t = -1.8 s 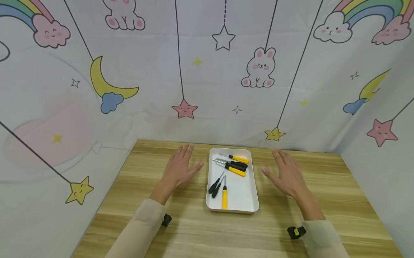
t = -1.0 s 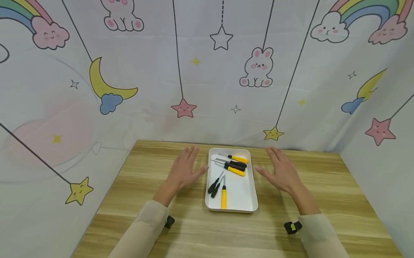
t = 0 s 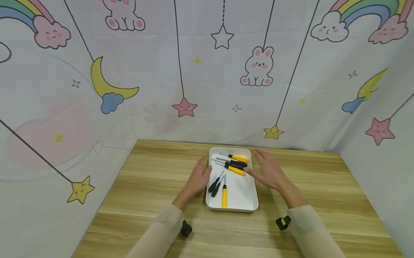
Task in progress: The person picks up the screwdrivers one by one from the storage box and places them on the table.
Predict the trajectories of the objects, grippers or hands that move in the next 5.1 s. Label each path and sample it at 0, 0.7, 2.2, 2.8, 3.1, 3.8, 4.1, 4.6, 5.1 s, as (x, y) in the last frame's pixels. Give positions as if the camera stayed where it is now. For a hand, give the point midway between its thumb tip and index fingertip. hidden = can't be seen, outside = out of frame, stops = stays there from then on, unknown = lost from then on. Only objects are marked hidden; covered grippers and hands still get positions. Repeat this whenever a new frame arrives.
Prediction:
yellow-handled screwdriver: (238, 158) (238, 158) (238, 158) (235, 157) (229, 155) hidden hidden hidden hidden
right hand: (244, 158) (237, 158) (234, 158) (234, 156) (232, 155) (231, 157) (231, 158) (229, 160) (230, 162)

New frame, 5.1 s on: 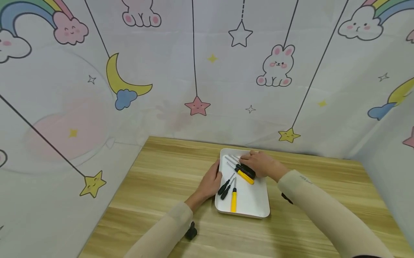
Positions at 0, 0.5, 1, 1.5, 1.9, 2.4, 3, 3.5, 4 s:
yellow-handled screwdriver: hidden hidden hidden hidden (249, 165) (254, 171) (254, 171) (254, 168) (255, 162)
right hand: (242, 164) (244, 166) (244, 166) (245, 167) (247, 172) (249, 175) (248, 172) (247, 169) (248, 163)

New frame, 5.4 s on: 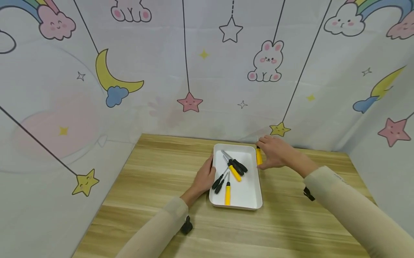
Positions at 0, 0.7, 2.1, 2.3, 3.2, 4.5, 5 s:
yellow-handled screwdriver: (259, 156) (264, 154) (266, 163) (265, 165) (265, 173) stops
right hand: (252, 156) (257, 154) (259, 163) (259, 166) (259, 173) stops

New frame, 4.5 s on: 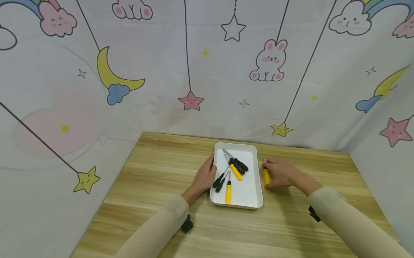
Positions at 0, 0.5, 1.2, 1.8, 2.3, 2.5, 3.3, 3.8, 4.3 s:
right hand: (259, 176) (259, 173) (258, 166) (254, 164) (252, 163) (250, 162) (243, 160) (239, 161) (238, 164)

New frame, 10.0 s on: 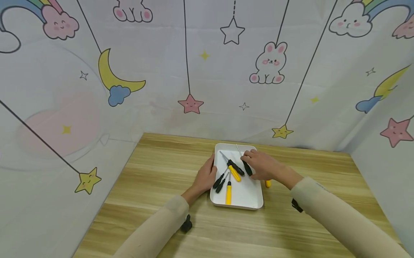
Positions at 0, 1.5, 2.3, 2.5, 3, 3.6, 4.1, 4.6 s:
black-handled screwdriver: (246, 166) (253, 160) (257, 162) (258, 162) (263, 163) (266, 164) (269, 165) (271, 167)
right hand: (242, 167) (248, 161) (251, 164) (253, 164) (257, 164) (260, 166) (263, 167) (265, 168)

